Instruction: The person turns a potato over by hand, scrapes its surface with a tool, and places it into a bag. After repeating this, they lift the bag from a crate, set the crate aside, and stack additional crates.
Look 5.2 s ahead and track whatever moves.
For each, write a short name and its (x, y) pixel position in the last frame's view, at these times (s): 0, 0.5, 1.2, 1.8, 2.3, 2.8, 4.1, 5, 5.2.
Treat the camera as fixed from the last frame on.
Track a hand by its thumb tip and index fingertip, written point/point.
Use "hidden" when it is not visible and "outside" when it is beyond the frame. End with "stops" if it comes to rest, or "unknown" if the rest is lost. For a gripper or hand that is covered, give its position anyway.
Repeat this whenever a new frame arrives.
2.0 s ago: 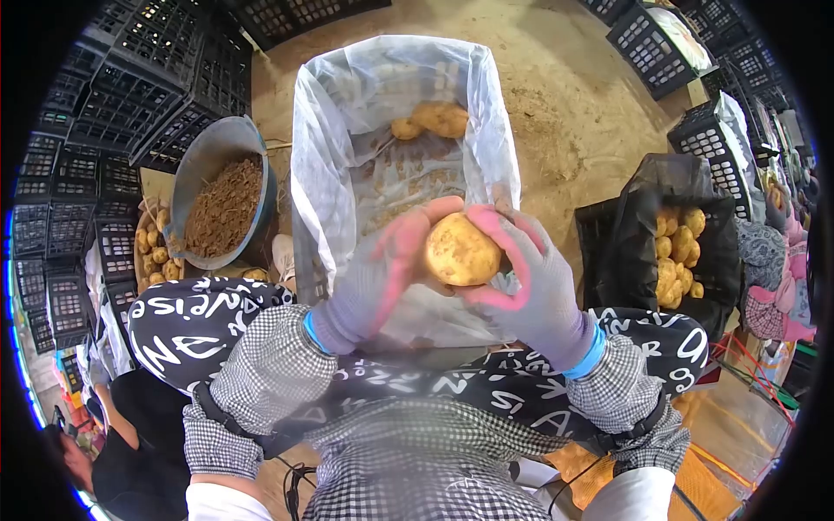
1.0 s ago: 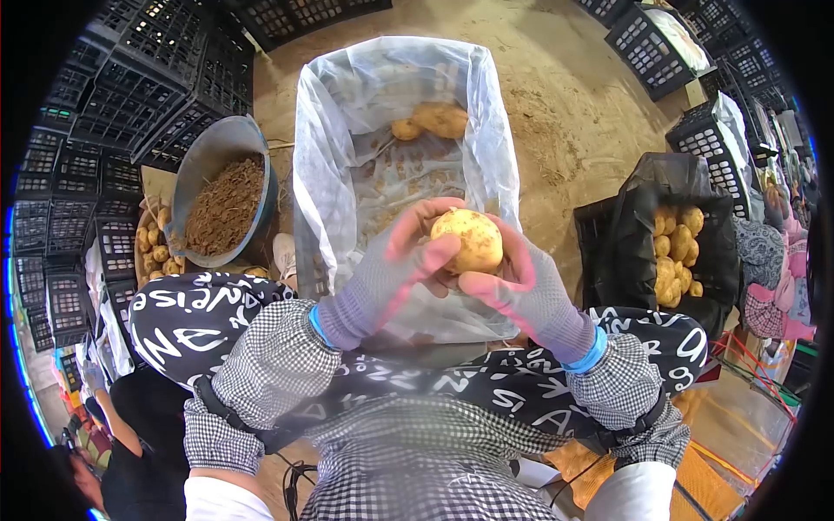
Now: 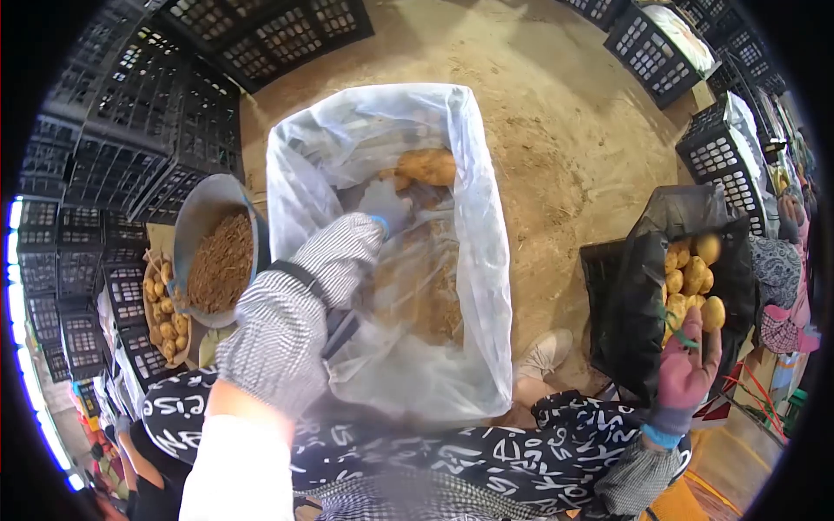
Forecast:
round potato with dark spots: (395, 178) (417, 242) (410, 405) (394, 400) (408, 404) (416, 405) (185, 472) (102, 442) outside
small knife with green cord: (680, 339) (600, 339) (462, 354) (466, 351) (488, 356) (465, 342) (389, 417) hidden hidden
left hand: (405, 203)/(388, 180) (415, 227)/(417, 226) (420, 447)/(404, 344) (371, 441)/(387, 322) (397, 464)/(402, 333) (413, 447)/(411, 343) outside/(132, 438) unknown
right hand: (708, 334)/(702, 310) (634, 315)/(598, 286) (422, 417)/(436, 353) (411, 416)/(425, 352) (427, 411)/(437, 356) (418, 422)/(441, 339) (388, 409)/(386, 341) (252, 499)/(216, 427) outside

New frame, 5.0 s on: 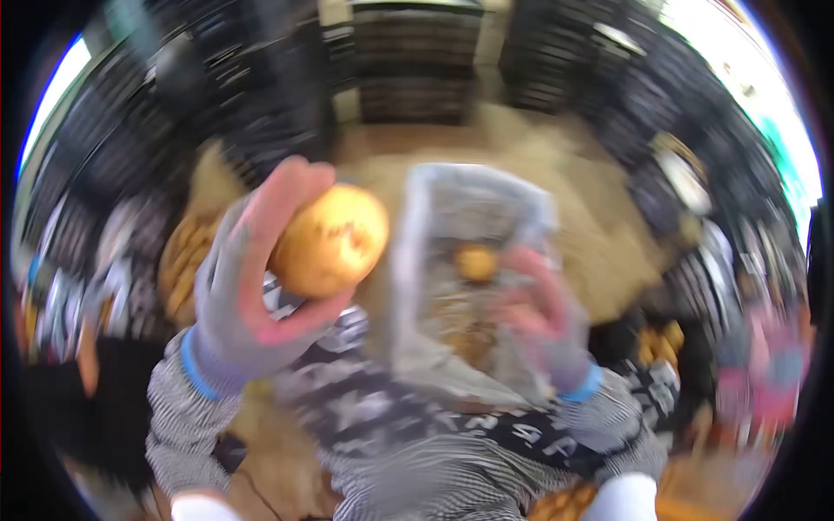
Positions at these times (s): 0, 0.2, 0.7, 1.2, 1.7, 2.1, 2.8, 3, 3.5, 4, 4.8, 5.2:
round potato with dark spots: (328, 241) (632, 318) hidden hidden hidden hidden hidden hidden hidden hidden hidden hidden
large oblong potato: (499, 260) (499, 260) (499, 260) (499, 250) (518, 258) (556, 276) (515, 316) (514, 313) (506, 308) (507, 315) stops
small knife with green cord: hidden hidden hidden (647, 303) (643, 299) (617, 310) (566, 329) (550, 334) (548, 310) (550, 308) (553, 322) (555, 329)
left hand: (333, 288)/(313, 188) (592, 334)/(663, 294) (473, 293)/(467, 270) (485, 269)/(498, 253) (517, 252)/(517, 255) (530, 271)/(539, 254) (507, 345)/(498, 289) (508, 338)/(500, 288) (500, 316)/(493, 290) (508, 337)/(496, 293) (512, 343)/(495, 282) (509, 341)/(490, 279)
right hand: (514, 318)/(521, 259) (606, 335)/(645, 278) unknown

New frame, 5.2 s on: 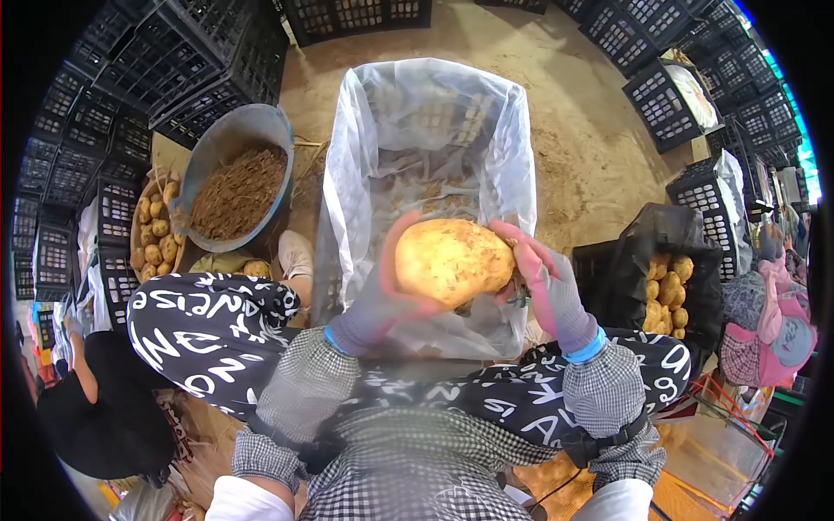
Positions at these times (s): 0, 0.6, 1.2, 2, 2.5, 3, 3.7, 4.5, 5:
large oblong potato: (453, 262) (463, 273) (143, 352) (197, 310) (219, 310) hidden hidden hidden hidden
white plastic liner bag: (431, 198) (431, 198) (431, 198) (431, 198) (431, 198) (431, 198) (431, 198) (445, 208) (471, 202)
yellow-green plastic bag: (228, 264) (228, 264) (228, 264) (229, 305) (228, 306) (164, 327) (202, 308) hidden hidden
small knife with green cord: (517, 287) (515, 257) (511, 229) hidden hidden hidden hidden hidden hidden
left hand: (441, 309)/(418, 213) (409, 303)/(438, 250) (142, 359)/(144, 341) (183, 305)/(167, 309) (192, 290)/(191, 291) (130, 325)/(131, 328) (163, 316)/(159, 314) (397, 302)/(412, 287) (374, 203)/(380, 196)
right hand: (506, 268)/(500, 222) (508, 235)/(488, 220) (533, 157)/(522, 125) (247, 304)/(258, 307) (271, 322)/(270, 318) (199, 311)/(202, 309) (163, 310)/(161, 297) (518, 337)/(525, 324) (628, 241)/(625, 234)

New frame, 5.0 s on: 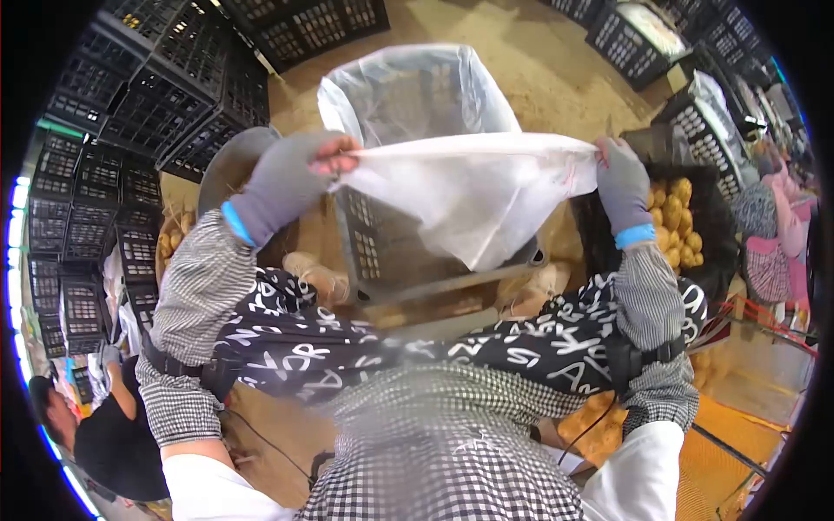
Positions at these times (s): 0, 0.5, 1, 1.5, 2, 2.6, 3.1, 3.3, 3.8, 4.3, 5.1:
white plastic liner bag: (450, 163) (366, 46) (382, 125) (371, 131) (371, 111) (361, 38) (220, 76) (187, 93) (152, 129) (167, 152) (130, 105)
left hand: (347, 157)/(352, 154) (234, 49)/(232, 17) (339, 140)/(344, 134) (352, 186)/(357, 164) (313, 132)/(323, 120) outside (125, 41)/(144, 11) (82, 170)/(86, 130) (77, 143)/(64, 123) (110, 146)/(108, 148) (99, 109)/(111, 98)
right hand: (599, 160)/(594, 154) outside (428, 73)/(425, 75) outside (302, 28)/(300, 32) (440, 3)/outside unknown

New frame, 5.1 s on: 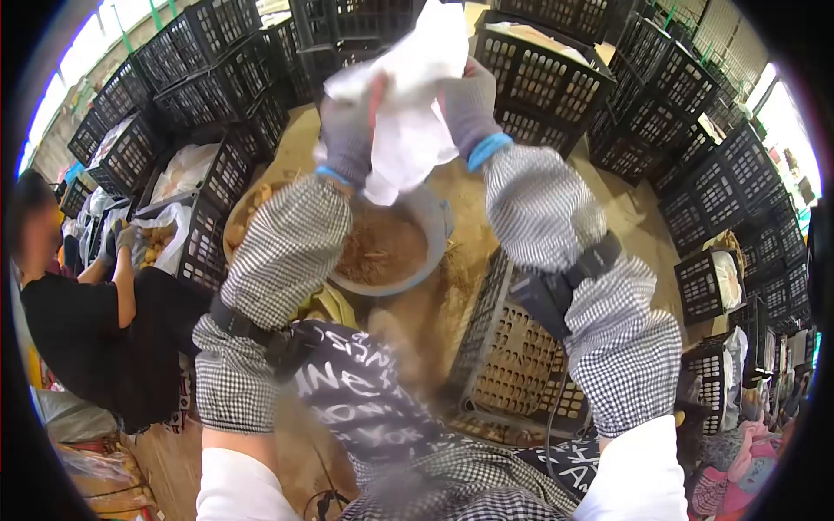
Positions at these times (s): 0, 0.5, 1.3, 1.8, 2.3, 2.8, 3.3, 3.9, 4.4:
white plastic liner bag: (407, 104) (454, 171) hidden hidden hidden hidden hidden hidden hidden
black plastic crate: (521, 352) (521, 352) (564, 359) (547, 336) (537, 327) (539, 331) (548, 347) (575, 366) (574, 380)
left hand: (395, 77)/(404, 78) (526, 200)/(551, 197) (632, 352)/(636, 340) (601, 314)/(599, 303) (584, 334)/(583, 333) (525, 362)/(525, 350) (513, 441)/(520, 436) (514, 455)/(522, 449) (534, 473)/(539, 461)
right hand: (428, 84)/(418, 68) (588, 317)/(598, 277) unknown

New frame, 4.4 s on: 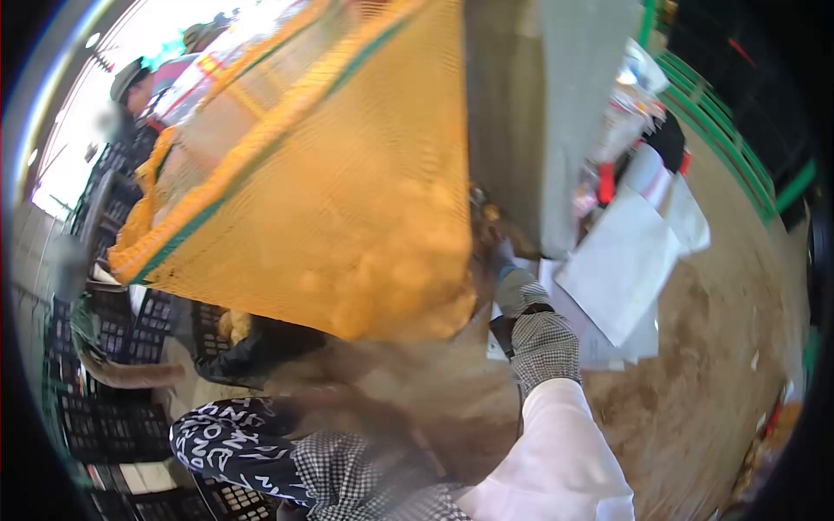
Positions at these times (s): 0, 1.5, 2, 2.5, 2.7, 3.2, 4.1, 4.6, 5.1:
black plastic crate: (237, 499) outside outside (223, 509) (201, 519) hidden hidden hidden hidden
left hand: (303, 468)/(298, 462) outside outside outside outside unknown
right hand: (495, 234)/(497, 229) outside (297, 520)/(293, 515) (229, 520)/(228, 520) outside unknown

